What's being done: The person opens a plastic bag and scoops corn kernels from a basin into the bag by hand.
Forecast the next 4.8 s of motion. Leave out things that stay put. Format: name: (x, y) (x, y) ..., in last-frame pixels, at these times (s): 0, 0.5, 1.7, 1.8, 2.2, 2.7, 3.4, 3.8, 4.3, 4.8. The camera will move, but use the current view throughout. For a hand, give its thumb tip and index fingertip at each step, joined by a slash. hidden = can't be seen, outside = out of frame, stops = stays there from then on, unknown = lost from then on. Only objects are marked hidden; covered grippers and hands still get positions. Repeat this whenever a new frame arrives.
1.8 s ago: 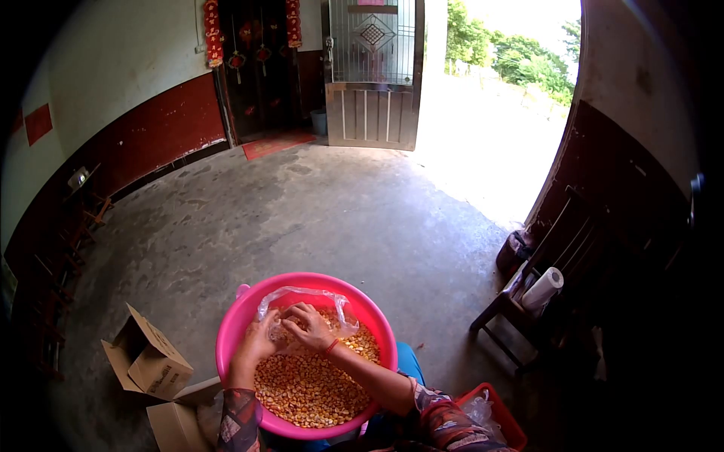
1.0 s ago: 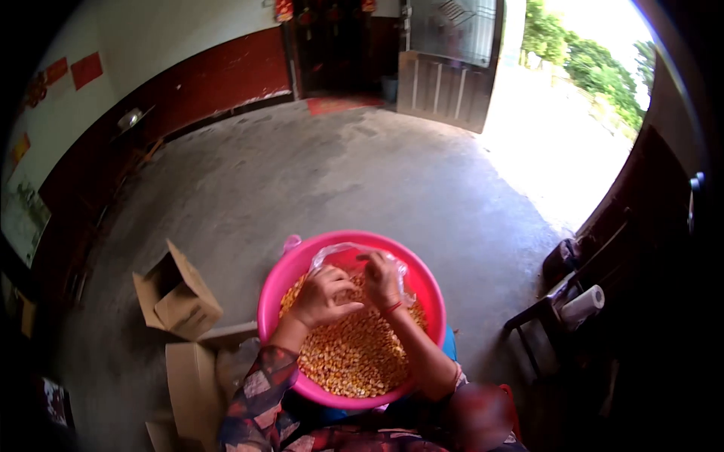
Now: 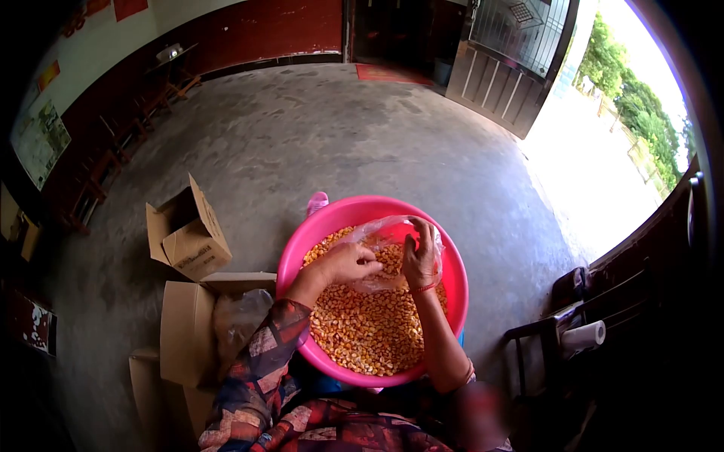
left hand: (372, 278)/(370, 277) (358, 267)/(365, 245) (361, 264)/(365, 253) (361, 264)/(366, 254) (354, 265)/(364, 254) (358, 270)/(368, 255) (352, 251)/(362, 242) (360, 238)/(366, 234) (349, 223)/(356, 217) (345, 227)/(346, 201)
right hand: (414, 234)/(411, 222) (347, 293)/(351, 292) (335, 308)/(339, 305) (339, 307)/(344, 302) (357, 264)/(356, 278) (401, 230)/(393, 233) (358, 273)/(363, 268) (321, 320)/(313, 305) (319, 310)/(314, 305) (368, 246)/(363, 261)

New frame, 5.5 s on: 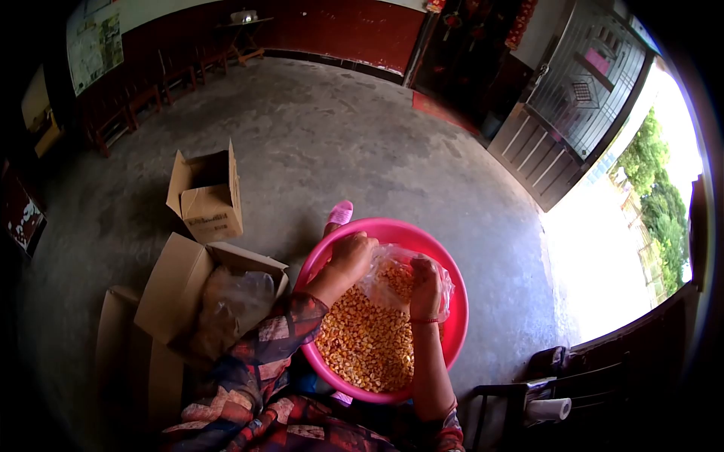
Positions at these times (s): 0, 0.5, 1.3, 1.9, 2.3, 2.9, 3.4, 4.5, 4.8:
left hand: (370, 250)/(374, 244) (372, 253)/(370, 249) (391, 254)/(374, 249) (384, 251)/(376, 244) (376, 253)/(377, 246) stops
right hand: (431, 266)/(423, 257) (428, 267)/(422, 261) (323, 334)/(317, 321) (353, 303)/(351, 316) (432, 267)/(424, 266) (378, 294)/(371, 299) (322, 339)/(318, 327) (409, 263)/(400, 288) (434, 267)/(425, 270)

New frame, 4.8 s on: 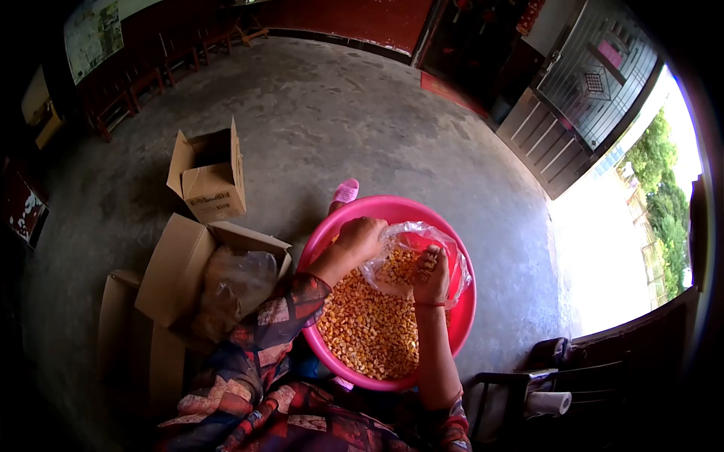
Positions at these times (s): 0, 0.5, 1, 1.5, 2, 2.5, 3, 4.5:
right hand: (442, 249)/(433, 252) (382, 272)/(381, 285) (330, 318)/(328, 311) (345, 284)/(343, 293) (442, 249)/(432, 253) (433, 246)/(423, 237) (332, 309)/(326, 298) (440, 248)/(426, 239)

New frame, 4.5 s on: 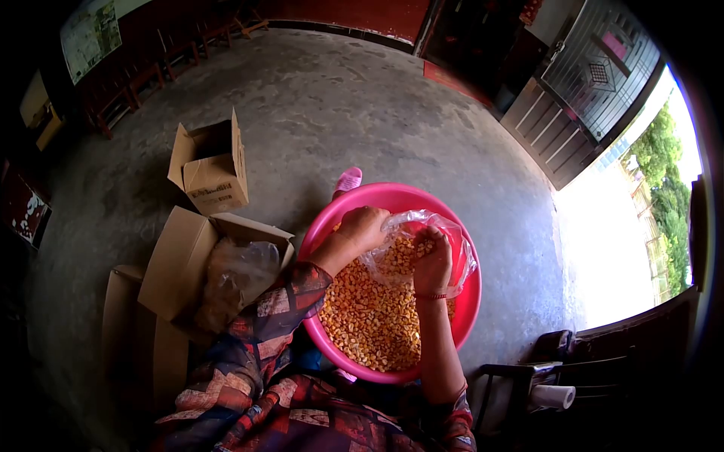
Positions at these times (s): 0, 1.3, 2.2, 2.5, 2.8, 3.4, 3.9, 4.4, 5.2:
left hand: (390, 227)/(390, 217) (386, 226)/(387, 220) (387, 225)/(385, 224) (387, 225)/(385, 222) (388, 229)/(387, 216) (386, 242)/(389, 220) (376, 225)/(387, 210) stops
right hand: (444, 236)/(430, 227) (337, 290)/(334, 288) (447, 233)/(437, 225) (435, 234)/(421, 229) (351, 287)/(344, 278) (337, 293)/(335, 290) (375, 255)/(368, 270) (448, 231)/(437, 219) (342, 291)/(334, 274)

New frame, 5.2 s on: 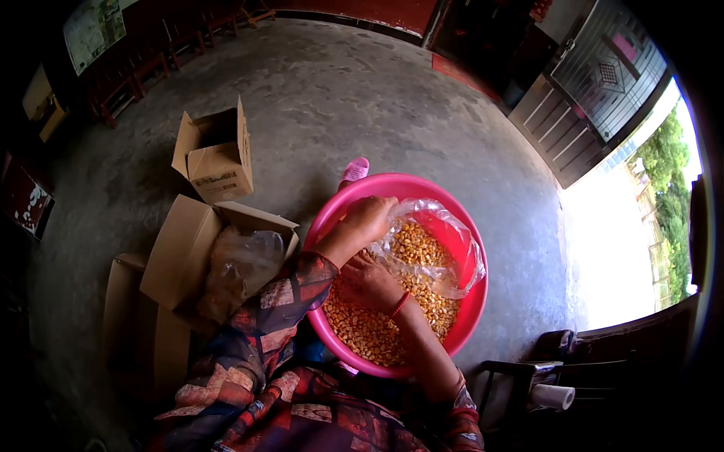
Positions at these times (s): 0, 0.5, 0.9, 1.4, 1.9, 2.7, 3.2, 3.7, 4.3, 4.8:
right hand: (347, 282)/(339, 266) (337, 288)/(336, 281) (344, 277)/(341, 277) (454, 228)/(445, 229) (437, 222)/(427, 208) (333, 292)/(337, 286) (351, 264)/(349, 273) (459, 227)/(448, 229) (432, 221)/(421, 225) (342, 281)/(335, 268)

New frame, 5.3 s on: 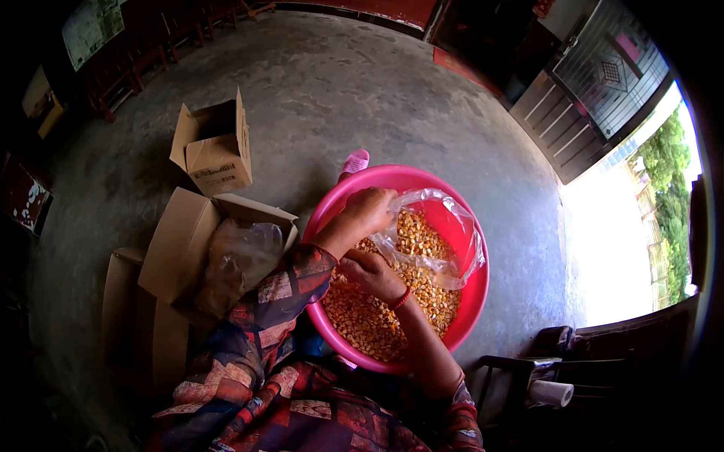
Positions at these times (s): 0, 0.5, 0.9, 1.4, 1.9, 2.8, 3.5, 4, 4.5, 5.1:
handful of corn kernels: hidden (428, 241) (447, 234) (441, 236) hidden hidden (438, 242) hidden hidden (387, 269)
left hand: (393, 212)/(393, 199) (391, 213)/(393, 198) (400, 225)/(396, 201) (401, 208)/(403, 193) (395, 203)/(392, 191) (394, 206)/(392, 195) (393, 214)/(393, 197) (392, 212)/(393, 192) stops
right hand: (343, 262)/(339, 263) (438, 219)/(429, 230) (471, 222)/(456, 214) (454, 217)/(446, 214) (373, 262)/(377, 256) (335, 278)/(339, 274) (453, 222)/(444, 221) (429, 223)/(425, 217) (409, 264)/(414, 260) (370, 270)/(365, 265)

